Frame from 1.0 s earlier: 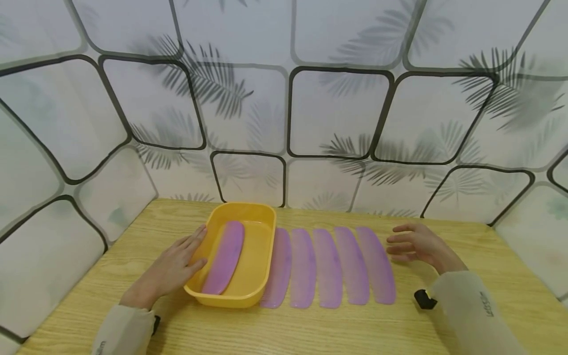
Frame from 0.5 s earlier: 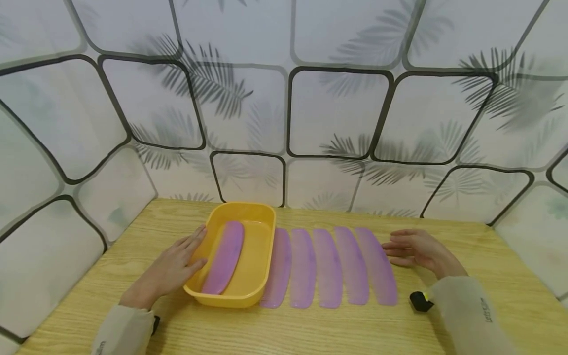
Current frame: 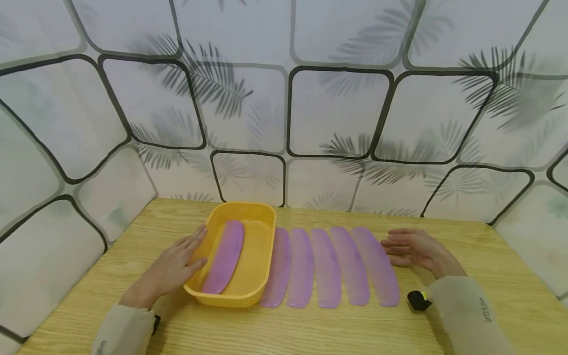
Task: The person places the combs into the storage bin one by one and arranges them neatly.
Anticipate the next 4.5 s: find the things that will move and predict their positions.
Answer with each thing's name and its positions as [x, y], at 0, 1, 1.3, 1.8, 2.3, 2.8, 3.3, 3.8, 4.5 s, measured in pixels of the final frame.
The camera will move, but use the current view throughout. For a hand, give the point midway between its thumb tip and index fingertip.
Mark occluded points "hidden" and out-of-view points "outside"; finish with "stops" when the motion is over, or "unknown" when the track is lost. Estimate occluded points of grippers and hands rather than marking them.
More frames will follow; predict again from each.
translucent purple comb: [379, 265] [375, 255] [371, 252] [358, 246] [346, 242] [335, 239] [331, 238] [322, 238] [308, 239]
right hand: [387, 235] [374, 231] [372, 228] [363, 223] [352, 220] [344, 217] [339, 216] [330, 215] [317, 215]

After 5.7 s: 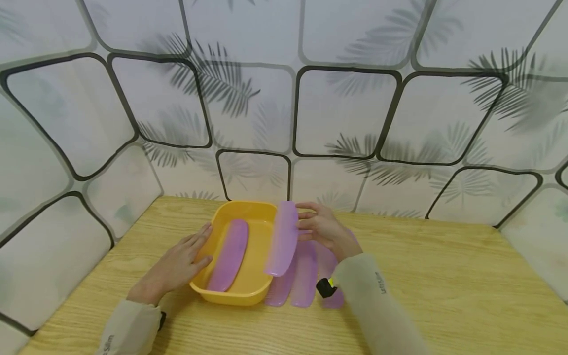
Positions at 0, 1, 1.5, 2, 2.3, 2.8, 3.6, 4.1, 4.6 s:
translucent purple comb: [283, 239] [260, 243] [260, 250] [257, 258] stops
right hand: [296, 214] [271, 218] [266, 222] [274, 219] [290, 212] [308, 215] [330, 215] [340, 218] [350, 220]

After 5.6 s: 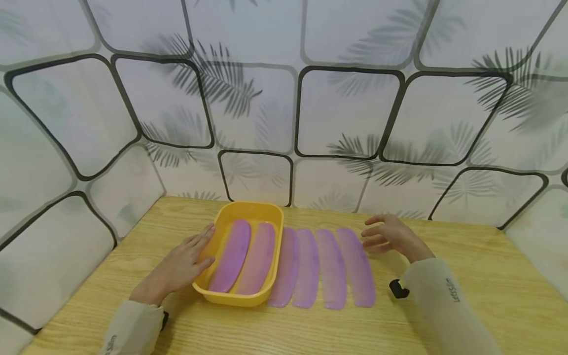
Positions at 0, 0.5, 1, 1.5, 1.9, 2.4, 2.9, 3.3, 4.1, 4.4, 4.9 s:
translucent purple comb: [359, 266] [359, 266] [359, 266] [357, 268] [356, 266] [357, 267] [355, 255] [351, 251] [338, 245] [333, 243] [327, 241]
right hand: [363, 228] [366, 233] [365, 233] [363, 233] [356, 237] [354, 239] [356, 229] [354, 225] [345, 220] [341, 218] [338, 216]

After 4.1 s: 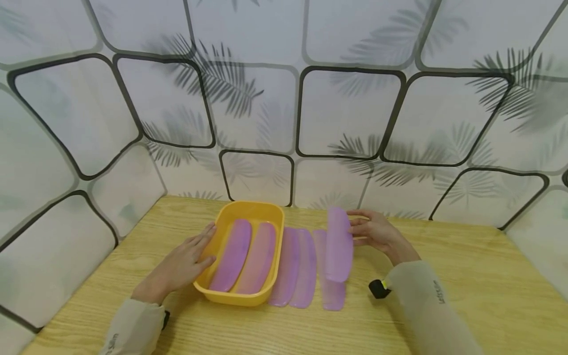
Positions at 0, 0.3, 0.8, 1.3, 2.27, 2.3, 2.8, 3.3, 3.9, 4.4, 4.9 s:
translucent purple comb: [339, 245] [335, 243] [328, 241] [322, 238] [311, 236] [311, 236] [302, 232] [293, 233] [286, 234] [274, 232] [266, 237]
right hand: [345, 220] [342, 219] [338, 216] [333, 213] [323, 210] [322, 210] [315, 207] [306, 209] [300, 208] [290, 207] [280, 210]

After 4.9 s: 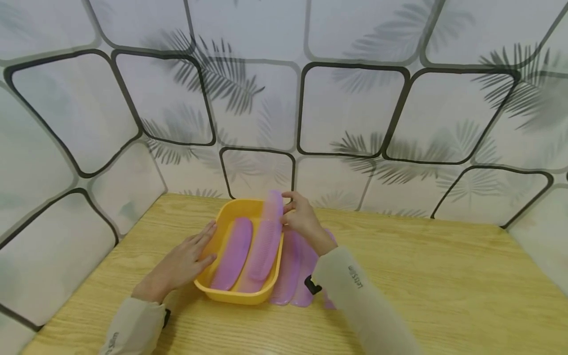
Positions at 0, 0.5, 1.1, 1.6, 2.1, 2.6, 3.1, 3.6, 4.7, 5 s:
translucent purple comb: [267, 236] [262, 256] stops
right hand: [281, 209] [286, 216] [316, 210] [327, 212] [333, 215] [337, 220] [341, 225] [339, 228] [334, 230] [334, 234]

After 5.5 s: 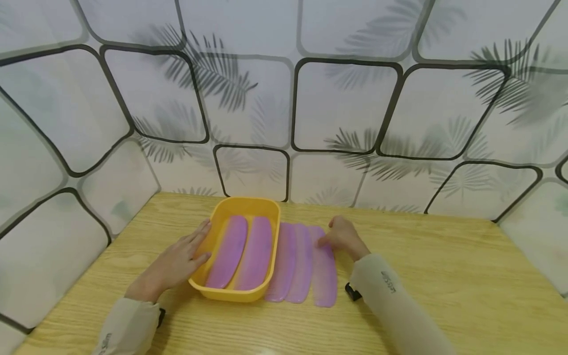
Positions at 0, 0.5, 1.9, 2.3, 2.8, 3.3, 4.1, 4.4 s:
translucent purple comb: [324, 265] [331, 266] [329, 253] [325, 247] [321, 242] [317, 241] [305, 233] [299, 230]
right hand: [324, 237] [329, 240] [333, 222] [331, 216] [329, 212] [325, 212] [316, 204] [312, 202]

